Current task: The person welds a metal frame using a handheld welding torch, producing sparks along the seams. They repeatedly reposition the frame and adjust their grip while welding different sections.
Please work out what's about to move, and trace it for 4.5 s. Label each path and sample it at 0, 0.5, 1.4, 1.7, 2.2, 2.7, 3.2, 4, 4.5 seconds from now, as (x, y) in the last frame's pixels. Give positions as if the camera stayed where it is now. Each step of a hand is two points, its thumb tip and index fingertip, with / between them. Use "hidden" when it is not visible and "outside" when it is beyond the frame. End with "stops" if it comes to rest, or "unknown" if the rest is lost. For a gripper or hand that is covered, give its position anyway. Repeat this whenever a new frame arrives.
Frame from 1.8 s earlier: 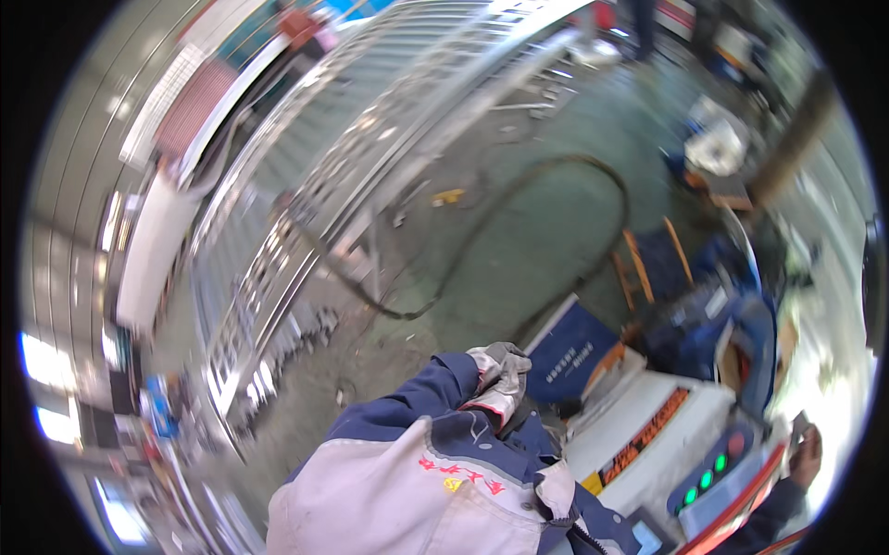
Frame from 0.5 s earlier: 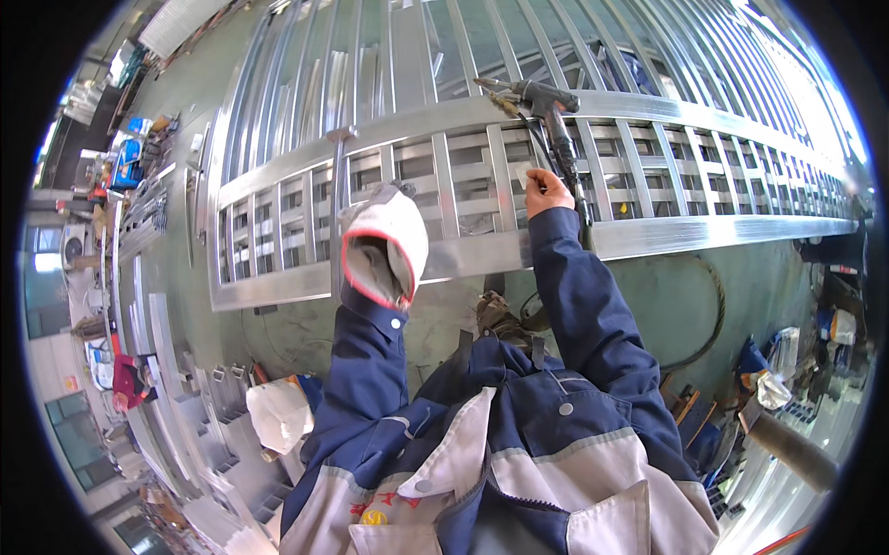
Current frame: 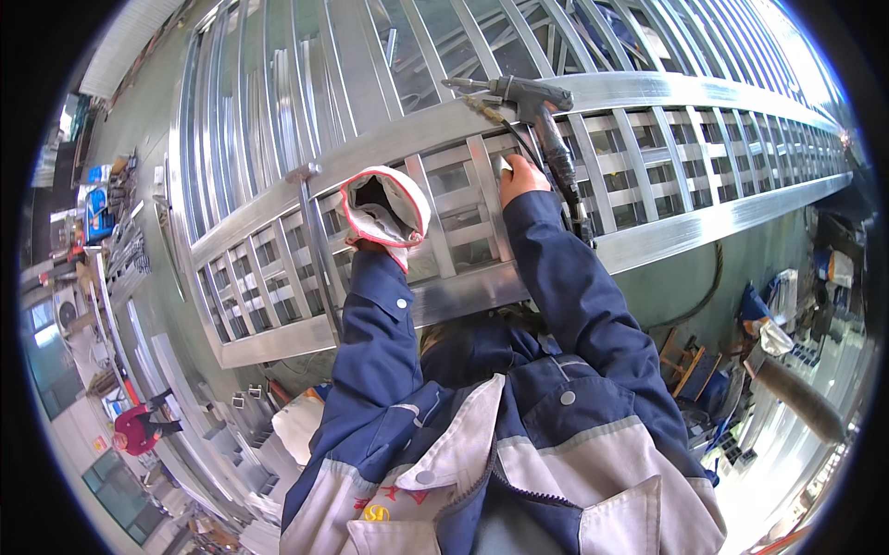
work glove with red-trimmed cuff: (385, 208) (376, 213) (364, 215) (362, 219) (361, 220) (373, 230) (386, 214) (446, 258) hidden
left hand: (360, 186)/(370, 179) (384, 190)/(389, 186) (385, 189)/(387, 189) (387, 193)/(389, 193) (385, 193)/(391, 192) (394, 204)/(394, 199) (372, 186)/(381, 187) (374, 223)/(387, 219) (373, 296)/(378, 290)
right hand: (502, 169)/(507, 157) (511, 172)/(515, 166) (510, 180)/(511, 169) (505, 181)/(502, 172) (500, 176)/(499, 171) (507, 176)/(509, 169) (500, 172)/(508, 166) (459, 293)/(445, 274) (384, 230)/(375, 226)

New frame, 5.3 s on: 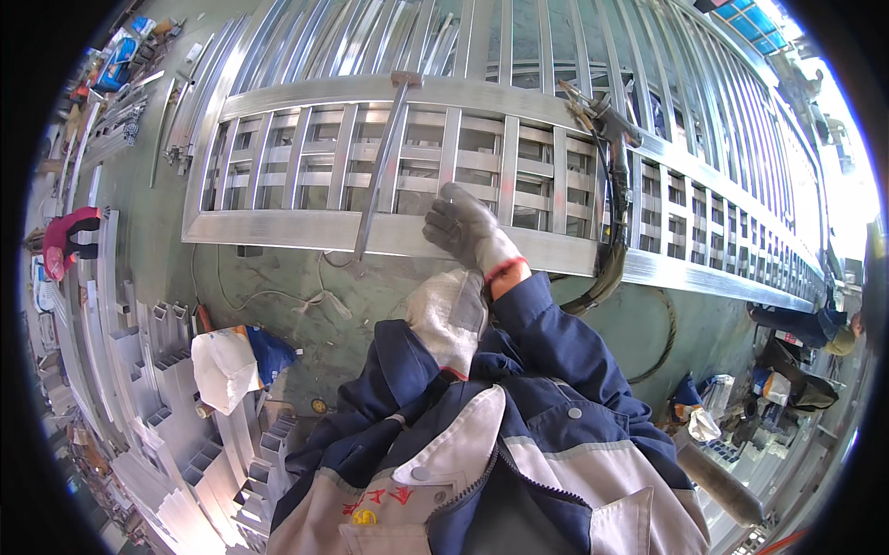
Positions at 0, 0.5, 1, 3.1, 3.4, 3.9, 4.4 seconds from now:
handheld welding torch: (613, 128) (613, 128) (613, 128) (613, 128) (613, 128) (633, 120) (630, 89)
left hand: (479, 299)/(473, 295) (469, 329)/(466, 324) (471, 326)/(466, 325) (475, 210)/(454, 209) (457, 179)/(419, 176) (449, 188)/(429, 195) (449, 188)/(433, 197)
right hand: (454, 195)/(443, 188) (431, 216)/(418, 217) (429, 217)/(409, 221) (615, 173)/(630, 168) (603, 168)/(610, 168) (626, 159)/(619, 169) (632, 131)/(605, 120)

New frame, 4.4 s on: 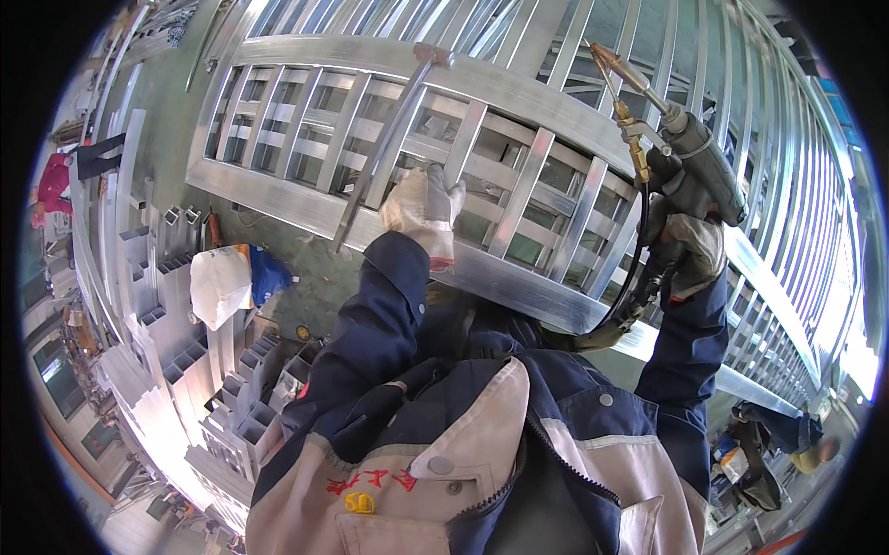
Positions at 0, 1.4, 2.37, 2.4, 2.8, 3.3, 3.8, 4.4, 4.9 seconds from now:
handheld welding torch: (699, 166) (509, 140) (501, 145) (500, 145) (488, 142) (497, 144) (513, 148) (526, 161) (488, 218)
left hand: (458, 185)/(438, 189) (474, 192)/(453, 188) (467, 185)/(452, 189) (466, 184)/(452, 189) (468, 185)/(456, 190) (467, 186)/(455, 188) (467, 188)/(453, 187) (445, 221)/(424, 192) (431, 309)/(426, 298)
right hand: (679, 214)/(655, 178) (534, 199)/(534, 124) (538, 161)/(519, 125) (538, 160)/(519, 124) (526, 180)/(510, 121) (522, 175)/(524, 123) (528, 193)/(531, 132) (557, 219)/(534, 178) (518, 268)/(492, 235)

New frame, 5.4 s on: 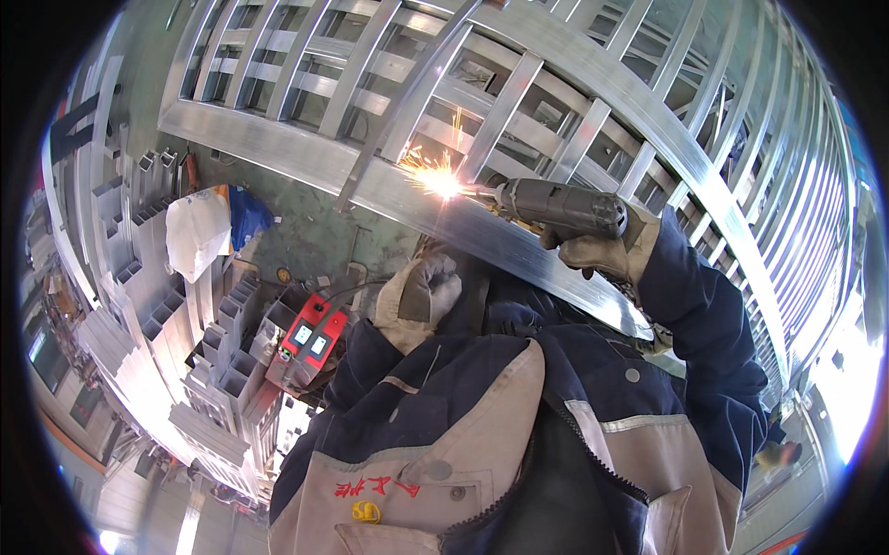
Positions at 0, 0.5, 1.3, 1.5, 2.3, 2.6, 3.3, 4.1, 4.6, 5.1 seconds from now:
handheld welding torch: (561, 210) (565, 212) (578, 221) (586, 225) (718, 197) (712, 203) (703, 194) (745, 219) (752, 226) (752, 226)
metal-handled hammer: (408, 86) (408, 86) (408, 86) (408, 86) (408, 86) (408, 86) (429, 51) (485, 81) (688, 193) (614, 250)
left hand: (454, 282)/(447, 265) (458, 284)/(451, 269) (465, 286)/(457, 272) (468, 288)/(460, 273) (551, 186)/(518, 138) (546, 183)/(514, 133) (405, 106)/(387, 90) (448, 160)/(451, 155) (606, 249)/(608, 227) (545, 152)/(516, 153)
right hand: (563, 252)/(538, 210) (568, 255)/(544, 213) (579, 266)/(556, 221) (586, 270)/(563, 223) (705, 205)/(695, 197) (687, 229)/(702, 217) (654, 254)/(684, 245) (711, 270)/(735, 256) (651, 188)/(659, 171) (600, 256)/(596, 245)

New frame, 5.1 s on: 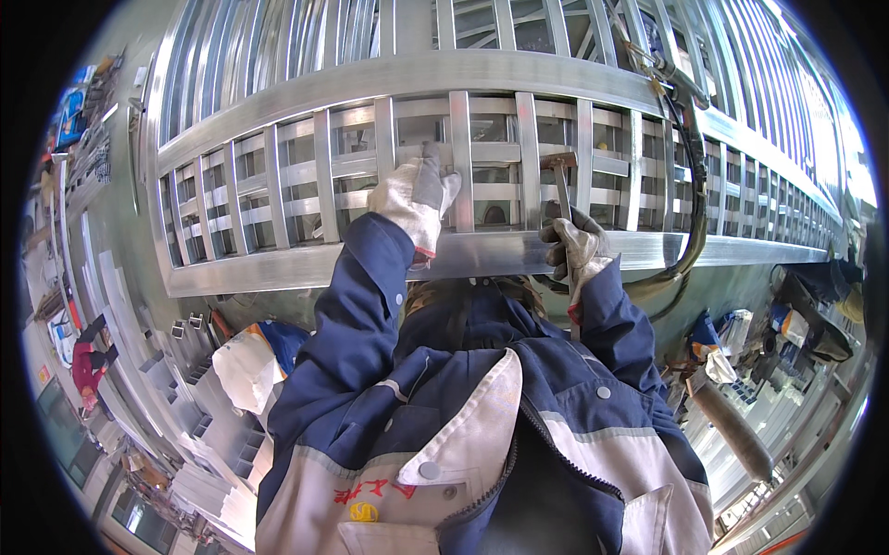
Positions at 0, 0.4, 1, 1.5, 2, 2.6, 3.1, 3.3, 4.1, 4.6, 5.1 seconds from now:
metal-handled hammer: (564, 203) (584, 199) (566, 204) (511, 237) (504, 229) (564, 199) (561, 191) (562, 190) (564, 192) (529, 214) (504, 225)
left hand: (450, 163)/(436, 178) (452, 163)/(433, 163) (456, 158)/(448, 150) (460, 146)/(453, 144) (458, 151)/(451, 151) (448, 140)/(454, 153) (454, 144)/(454, 149) (456, 158)/(447, 151) (453, 139)/(446, 143) (457, 158)/(441, 141) (457, 152)/(442, 142)
right hand: (557, 216)/(554, 208) (571, 215)/(571, 200) (553, 221)/(552, 206) (510, 264)/(506, 246) (506, 257)/(503, 239) (554, 215)/(557, 197) (555, 206)/(557, 190) (555, 205)/(557, 189) (552, 207)/(556, 192) (529, 243)/(529, 221) (507, 255)/(504, 238)

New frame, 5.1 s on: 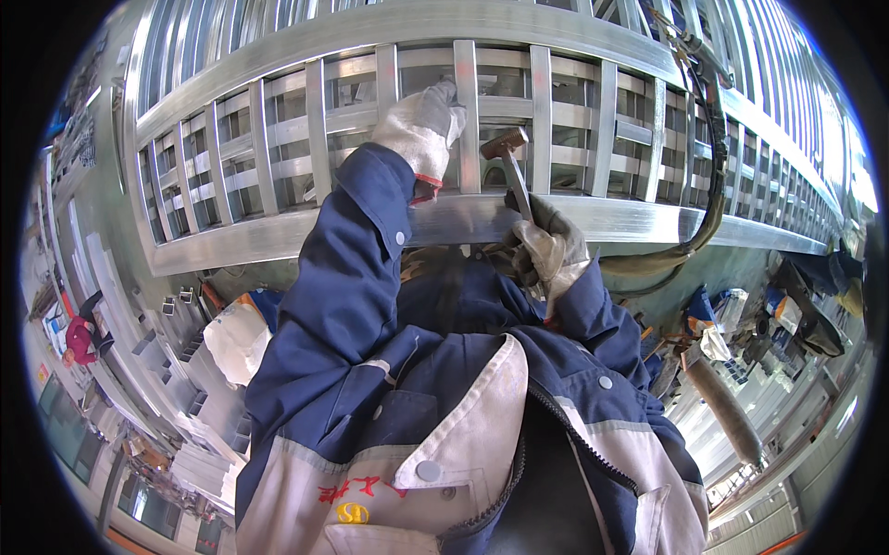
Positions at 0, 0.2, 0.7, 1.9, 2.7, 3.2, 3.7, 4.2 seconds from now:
metal-handled hammer: (518, 187) (518, 187) (518, 187) (574, 160) (584, 167) (677, 183) (662, 168) (663, 164)
left hand: (465, 107)/(447, 96) (462, 112)/(447, 93) (462, 110)/(446, 88) (457, 116)/(440, 97) (453, 110)/(443, 99) (549, 121)/(564, 139) (586, 148)/(556, 130) (581, 140)/(556, 121)
right hand: (520, 220)/(515, 202) (520, 222)/(514, 203) (518, 220)/(512, 203) (566, 181)/(565, 164) (573, 200)/(578, 176) (663, 191)/(662, 178) (657, 182)/(652, 167) (662, 183)/(654, 166)

